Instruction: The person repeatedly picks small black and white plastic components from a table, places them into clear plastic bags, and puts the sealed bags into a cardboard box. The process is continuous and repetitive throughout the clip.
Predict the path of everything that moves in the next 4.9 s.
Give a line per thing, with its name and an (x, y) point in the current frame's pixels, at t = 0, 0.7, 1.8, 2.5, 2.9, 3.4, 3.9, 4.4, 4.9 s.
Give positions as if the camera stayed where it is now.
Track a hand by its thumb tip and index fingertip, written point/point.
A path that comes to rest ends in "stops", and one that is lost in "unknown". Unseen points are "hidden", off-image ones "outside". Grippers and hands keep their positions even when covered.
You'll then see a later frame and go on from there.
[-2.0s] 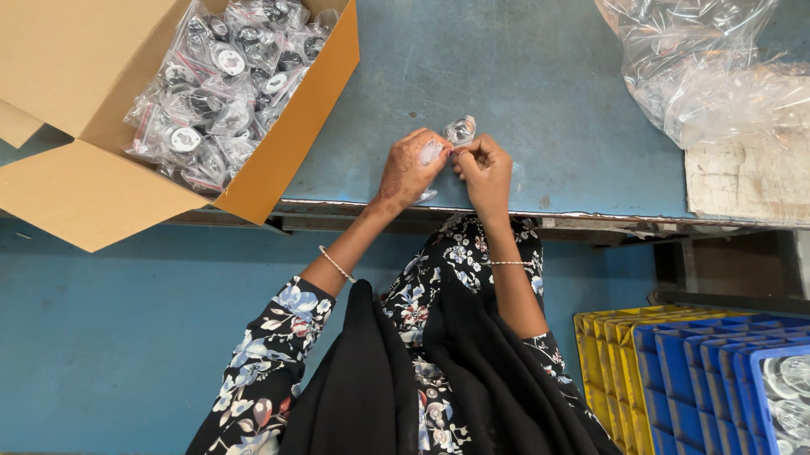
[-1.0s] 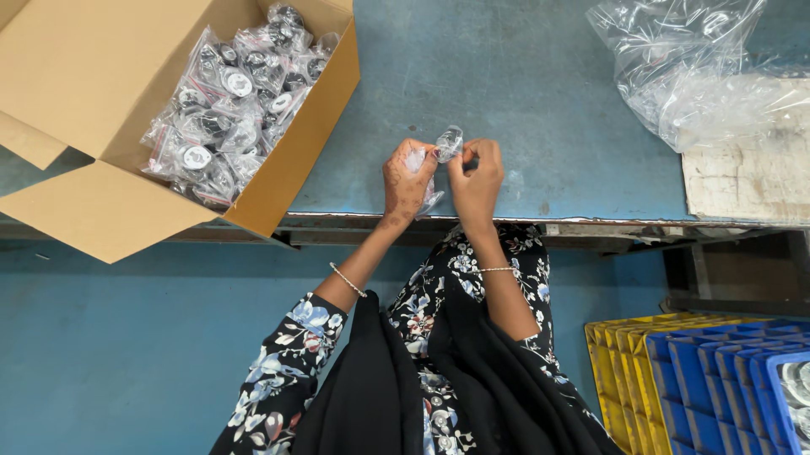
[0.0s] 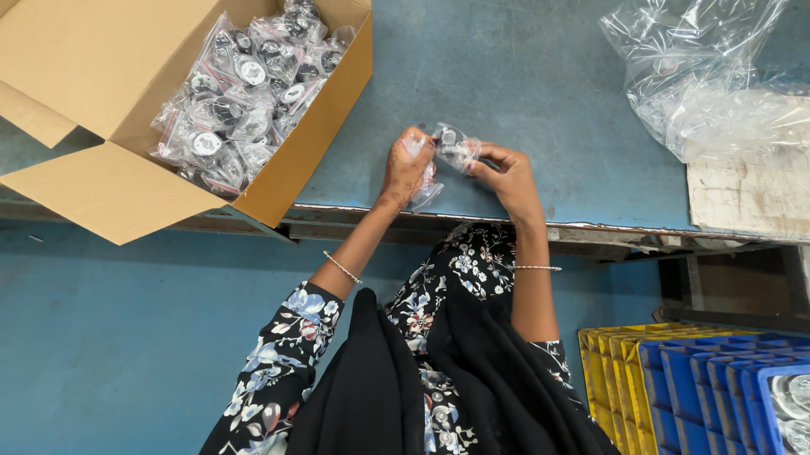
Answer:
small clear zip bag: (456, 148) (446, 137) (448, 122) (440, 87) hidden hidden hidden hidden hidden
wad of empty plastic bags: (423, 174) (425, 170) (430, 143) (422, 116) (537, 170) (576, 169) (563, 136) (566, 151) (575, 145)
large clear plastic bag: (696, 76) (696, 76) (696, 76) (696, 76) (696, 76) (696, 76) (696, 76) (702, 59) (689, 75)
left hand: (435, 141)/(430, 147) (426, 134)/(426, 137) (441, 106)/(428, 98) (425, 78)/(430, 74) (532, 142)/(542, 146) (577, 157)/(598, 152) (558, 127)/(568, 134) (577, 142)/(567, 143) (594, 133)/(591, 116)
right hand: (469, 161)/(465, 151) (496, 140)/(499, 135) (465, 143)/(469, 135) (482, 136)/(488, 118) (555, 160)/(549, 147) (603, 157)/(591, 152) (586, 115)/(606, 102) (640, 15)/(649, 32) (647, 120)/(654, 134)

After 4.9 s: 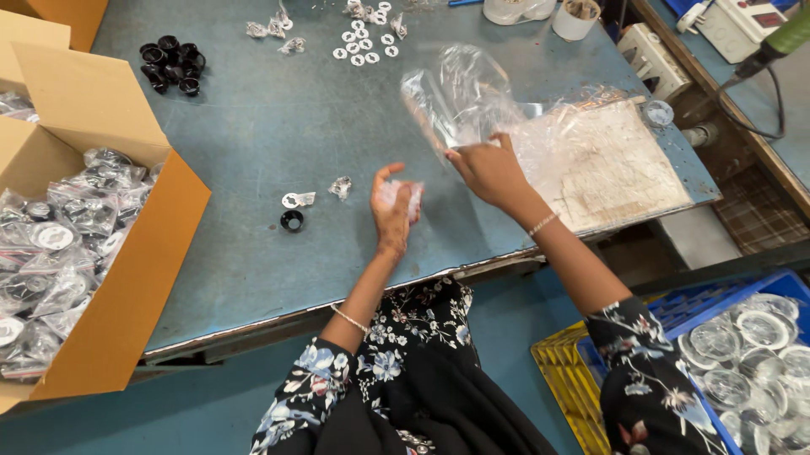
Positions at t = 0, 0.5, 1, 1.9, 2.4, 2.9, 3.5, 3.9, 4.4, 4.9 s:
wad of empty plastic bags: (402, 197) (464, 145) (479, 112) (509, 135) hidden hidden hidden hidden hidden hidden
large clear plastic bag: (471, 107) (476, 125) (473, 130) (501, 142) (500, 125) (504, 133) (473, 138) (478, 140) (465, 136) (480, 151)
left hand: (412, 183)/(405, 168) (478, 133)/(473, 137) (493, 125)/(487, 122) (489, 182)/(491, 160) (517, 141)/(513, 111) (508, 169)/(512, 133) (496, 179)/(507, 139) (502, 189)/(505, 155) (491, 183)/(489, 171) (393, 215)/(394, 186)
right hand: (451, 156)/(465, 163) (499, 149)/(506, 143) (504, 131)/(503, 134) (491, 116)/(484, 126) (605, 88)/(599, 97) (604, 105)/(598, 117) (540, 168)/(563, 140) (539, 107)/(573, 71) (496, 131)/(521, 97) (531, 227)/(524, 232)

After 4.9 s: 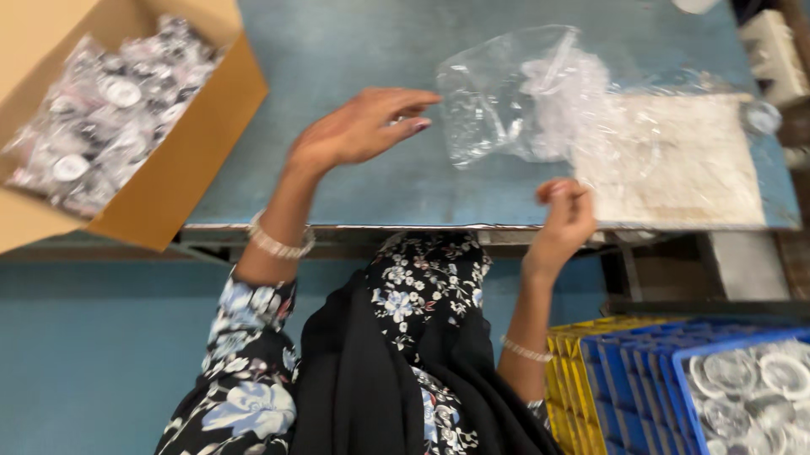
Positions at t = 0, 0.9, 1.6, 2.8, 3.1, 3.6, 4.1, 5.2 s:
large clear plastic bag: (532, 101) (532, 101) (546, 67) (389, 28) stops
white plastic disc: (330, 122) (330, 122) (330, 122) (330, 122) (330, 122) (330, 122) (330, 122) (376, 49)
tiny packet of metal parts: (383, 115) (383, 115) (383, 115) (351, 74) hidden hidden hidden hidden
tiny whitish packet: (347, 119) (347, 119) (347, 119) (347, 119) (333, 122) (288, 21) hidden hidden
right hand: (558, 183)/(550, 188) (395, 133)/(403, 97) (525, 98)/(530, 72) (350, 76)/(351, 58) (324, 122)/(329, 112) (286, 6)/(282, 12) outside (367, 48)/(361, 36)

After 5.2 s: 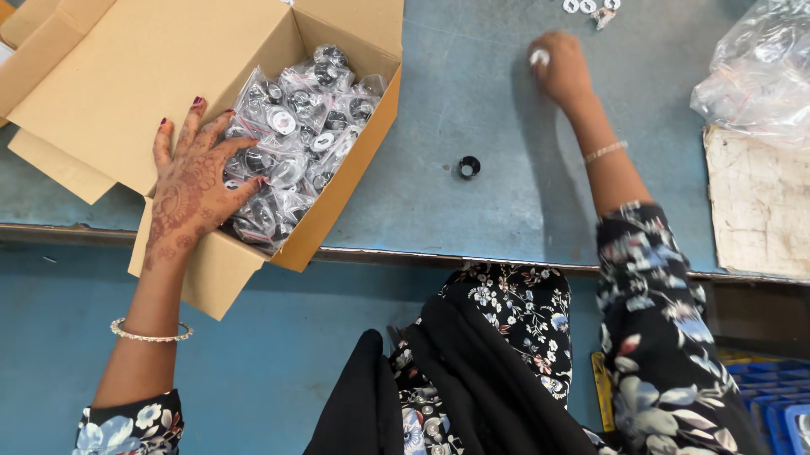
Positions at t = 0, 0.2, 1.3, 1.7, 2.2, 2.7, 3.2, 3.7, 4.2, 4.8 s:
small clear zip bag: hidden hidden hidden hidden hidden hidden (503, 184) (487, 187) (485, 195) (481, 194)
left hand: (267, 186)/(256, 146) (261, 184)/(250, 143) (215, 139)/(204, 147) (194, 151)/(193, 148) (215, 161)/(213, 157) (275, 134)/(260, 126) (483, 184)/(482, 181) (475, 194)/(478, 193) (481, 208)/(478, 206) (485, 210)/(474, 209)
right hand: (534, 58)/(531, 43) (481, 131)/(475, 106) (582, 2)/outside outside (491, 69)/(487, 59) (513, 221)/(508, 211) (512, 204)/(520, 177) (491, 208)/(486, 196) (494, 200)/(484, 205) (491, 205)/(481, 206)

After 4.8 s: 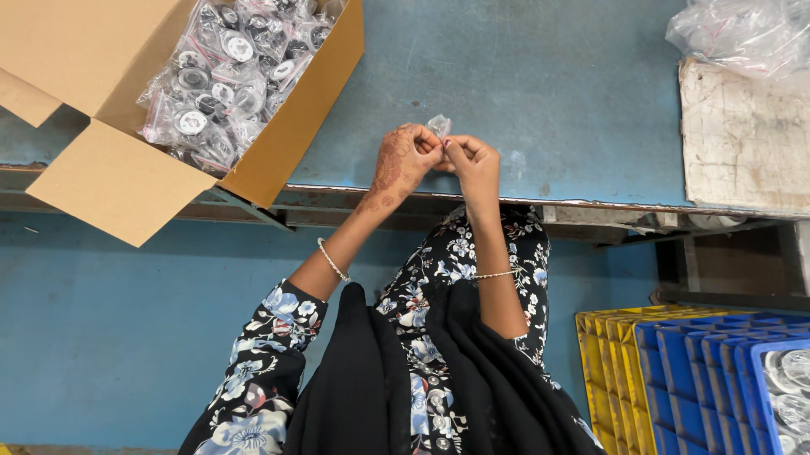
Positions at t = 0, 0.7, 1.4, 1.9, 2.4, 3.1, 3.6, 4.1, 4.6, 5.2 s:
small clear zip bag: (439, 130) (442, 135) (466, 111) (480, 101) (465, 71) (474, 82) (513, 78) (514, 72) (523, 88) hidden
small clear zip bag: hidden hidden hidden hidden hidden hidden hidden hidden outside (435, 152)
left hand: (443, 146)/(434, 148) (437, 151)/(431, 144) (445, 109)/(443, 104) (452, 103)/(448, 94) (456, 111)/(458, 81) (455, 114)/(460, 90) (450, 109)/(455, 86) unknown
right hand: (449, 140)/(440, 142) (452, 146)/(454, 156) (485, 128)/(480, 117) (501, 96)/(502, 96) (474, 70)/(478, 72) (500, 71)/(486, 72) (521, 86)/(522, 78) (519, 81)/(515, 72) (517, 84)/(527, 103) (449, 159)/(447, 155)

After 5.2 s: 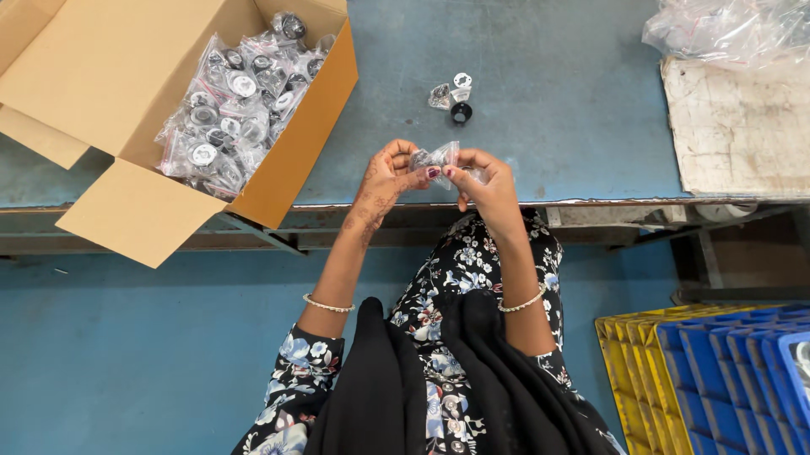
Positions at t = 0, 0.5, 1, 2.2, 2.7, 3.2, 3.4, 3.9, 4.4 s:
left hand: (431, 170)/(420, 154) (436, 171)/(431, 158) (430, 169)/(433, 164) (433, 176)/(433, 177) (411, 160)/(418, 161) (429, 177)/(428, 175) (421, 165)/(413, 167) (409, 141)/(405, 136) (435, 158)/(444, 145)
right hand: (451, 168)/(448, 164) (450, 165)/(446, 168) (450, 167)/(441, 165) (445, 168)/(440, 177) (455, 169)/(449, 179) (440, 172)/(439, 184) (435, 175)/(440, 180) (454, 160)/(442, 158) (468, 148)/(470, 151)

